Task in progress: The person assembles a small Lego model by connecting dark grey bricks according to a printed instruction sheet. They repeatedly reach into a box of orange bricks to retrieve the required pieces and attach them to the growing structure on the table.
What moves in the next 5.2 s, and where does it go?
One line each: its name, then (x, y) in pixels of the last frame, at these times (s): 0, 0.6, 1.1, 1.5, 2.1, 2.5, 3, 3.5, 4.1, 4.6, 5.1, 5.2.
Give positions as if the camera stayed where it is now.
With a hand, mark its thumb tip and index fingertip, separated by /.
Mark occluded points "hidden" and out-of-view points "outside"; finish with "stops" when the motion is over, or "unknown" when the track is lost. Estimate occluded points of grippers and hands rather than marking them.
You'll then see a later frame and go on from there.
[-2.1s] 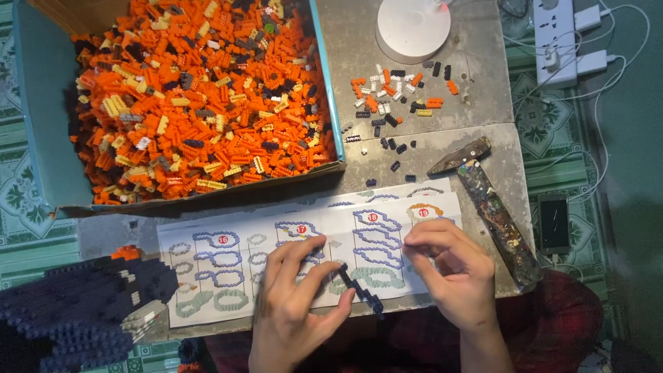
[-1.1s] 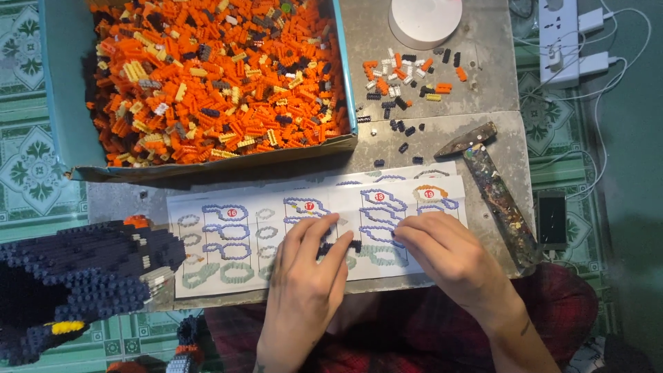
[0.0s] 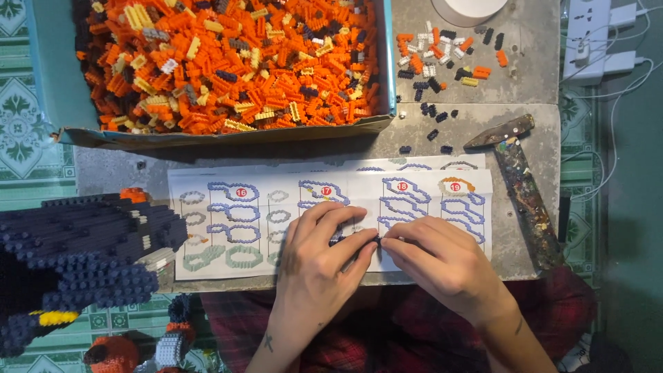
dark zigzag brick strip: (340, 240) (356, 248) (365, 249) (376, 263) (381, 255) (381, 255) (390, 266) (388, 270) (386, 268) (384, 267) (385, 259) (384, 261)
small dark brick: (432, 135) (432, 135) (430, 134) hidden hidden hidden hidden hidden (383, 224) (381, 223) hidden hidden
left hand: (370, 250)/(373, 232) (369, 244)/(365, 229) (365, 237)/(364, 227) (367, 237)/(361, 239) (324, 235)/(334, 217) (344, 239)/(347, 227) (372, 257)/(368, 241) (375, 260)/(376, 238) stops
right hand: (391, 255)/(388, 244) (427, 229)/(405, 207) (435, 140)/(434, 130) (438, 235)/(434, 212) (430, 234)/(443, 224) (428, 231)/(440, 216) (422, 239)/(435, 221) (423, 249)/(412, 227) (394, 241)/(394, 230) (394, 239)/(393, 228) (393, 253)/(389, 239) (393, 255)/(386, 240)

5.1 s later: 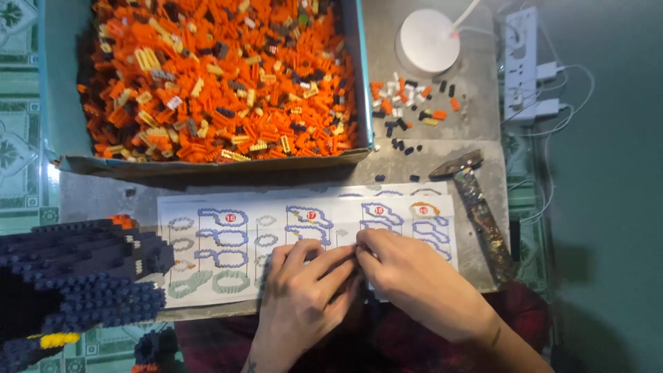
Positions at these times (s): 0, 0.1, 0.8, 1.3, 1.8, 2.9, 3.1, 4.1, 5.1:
small dark brick: hidden hidden hidden hidden (398, 240) (359, 240) (359, 239) hidden hidden
left hand: (352, 278)/(355, 260) (352, 281)/(354, 259) (351, 280)/(352, 262) (354, 277)/(357, 254) (355, 278)/(358, 254) (353, 277)/(357, 255) (353, 277)/(357, 255) (357, 277)/(357, 255) (348, 265)/(348, 255)
right hand: (371, 273)/(366, 260) (371, 275)/(364, 262) (382, 140)/(374, 133) (420, 251)/(416, 230) (418, 268)/(401, 241) (369, 258)/(367, 246) (370, 258)/(367, 247) (388, 294)/(386, 271) (379, 299)/(380, 285)

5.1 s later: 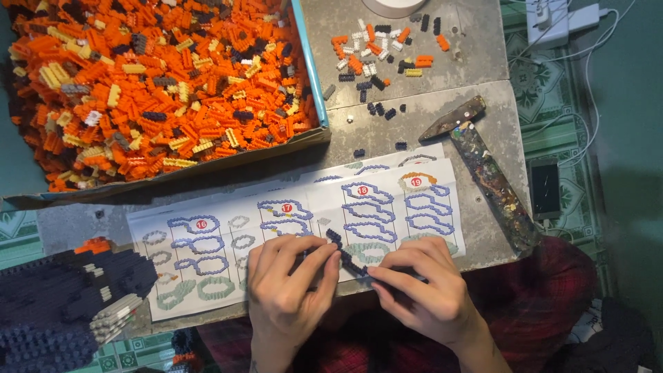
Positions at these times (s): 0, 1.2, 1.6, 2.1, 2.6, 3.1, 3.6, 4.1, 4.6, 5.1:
dark zigzag brick strip: (353, 266) (347, 263) (346, 264) (349, 268) (301, 300) (309, 302) (338, 249) (338, 231) (329, 232) (328, 232)
left hand: (335, 257)/(332, 247) (309, 252)/(312, 233) (310, 255)/(314, 231) (325, 273)/(328, 255) (293, 276)/(291, 258) (304, 277)/(312, 258) (337, 263)/(345, 242) (345, 247)/(343, 233) stops
right hand: (377, 288)/(374, 274) (377, 285)/(372, 275) (376, 284)/(372, 271) (375, 287)/(369, 272) (392, 269)/(378, 244) (367, 89)/(361, 82) (378, 233)/(373, 222) (373, 240)/(369, 231) (367, 239)/(361, 229) (371, 245)/(360, 233)

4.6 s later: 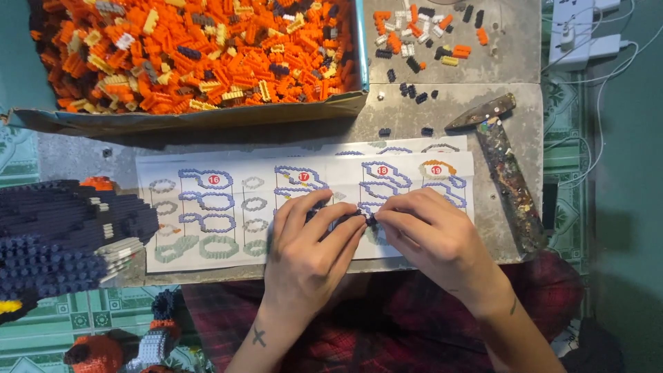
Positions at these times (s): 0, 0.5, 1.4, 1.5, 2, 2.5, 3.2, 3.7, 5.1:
dark zigzag brick strip: (347, 217) (346, 217) (363, 214) (362, 214) (356, 210) (354, 211) (332, 204) (343, 260) (353, 241)
paint-spattered hammer: (510, 174) (510, 174) (510, 174) (510, 178) (430, 263) (425, 267) (519, 187) (516, 203) (516, 203)
left hand: (359, 231)/(361, 218) (357, 230)/(360, 218) (357, 234)/(361, 220) (356, 234)/(361, 220) (354, 230)/(356, 219) (350, 231)/(354, 220) (333, 228)/(333, 204) (335, 228)/(326, 204) (335, 231)/(330, 210)
right hand: (384, 229)/(381, 218) (387, 236)/(379, 222) (490, 202)/(520, 159) (497, 201)/(519, 158) (444, 298)/(429, 254) (438, 302)/(426, 255) (507, 217)/(506, 178) (504, 216)/(510, 188) (392, 276)/(394, 258)

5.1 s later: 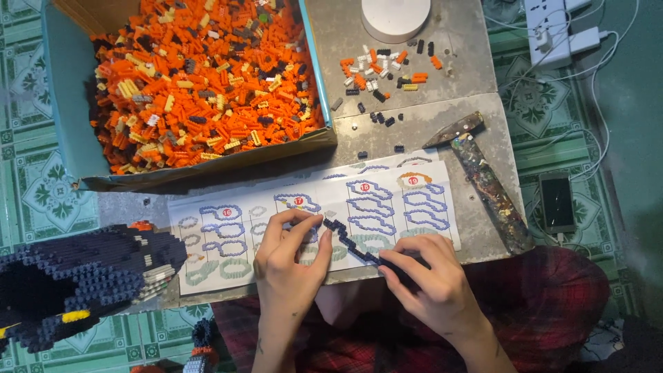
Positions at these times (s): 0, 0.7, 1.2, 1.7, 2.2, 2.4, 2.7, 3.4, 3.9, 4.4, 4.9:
dark zigzag brick strip: (351, 247) (352, 250) (349, 249) (353, 239) (362, 243) (361, 246) (365, 252) stops
handful of dark bricks: hidden hidden hidden hidden hidden hidden hidden (176, 115) (187, 106) (365, 170) (364, 186)
left hand: (327, 237)/(320, 219) (330, 239)/(320, 228) (331, 239)/(321, 226) (323, 240)/(318, 223) (319, 251)/(318, 238) (315, 252)/(315, 242) (318, 259)/(317, 240) (304, 259)/(308, 249) (321, 268)/(319, 259) (4, 223)/(37, 206) (147, 33)/(140, 33)
right hand: (386, 273)/(384, 256) (391, 273)/(385, 257) (390, 274)/(385, 256) (393, 270)/(388, 250) (393, 272)/(391, 250) (390, 274)/(386, 252) (247, 131)/(242, 118) (187, 126)/(182, 112) (193, 120)/(191, 105) (364, 186)/(361, 172) (363, 199)/(362, 188)

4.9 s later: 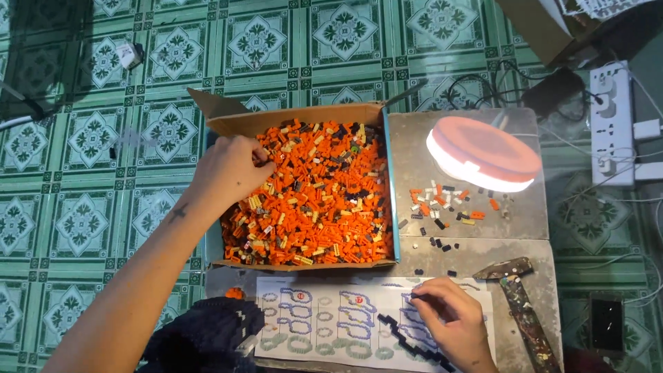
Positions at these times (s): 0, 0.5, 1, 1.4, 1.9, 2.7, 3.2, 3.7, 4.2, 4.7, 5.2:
handful of dark bricks: (416, 295) (419, 294) (425, 294) (446, 303) (448, 302) (442, 309) (449, 312) stops
left hand: (266, 165)/(259, 162) (256, 156)/(255, 154) (314, 212)/(317, 204) (346, 218)/(344, 220) (334, 140)/(338, 126) (410, 284)/(423, 286) (382, 216)/(380, 226) (327, 172)/(321, 175) (306, 145)/(315, 127) (345, 197)/(344, 186) (347, 192)/(344, 192)
right hand: (415, 307)/(414, 297) (418, 305)/(417, 295) (424, 307)/(426, 293) (442, 311)/(444, 301) (439, 316)/(440, 303) (449, 297)/(420, 284) (449, 289)/(436, 313) (443, 293)/(433, 313) stops

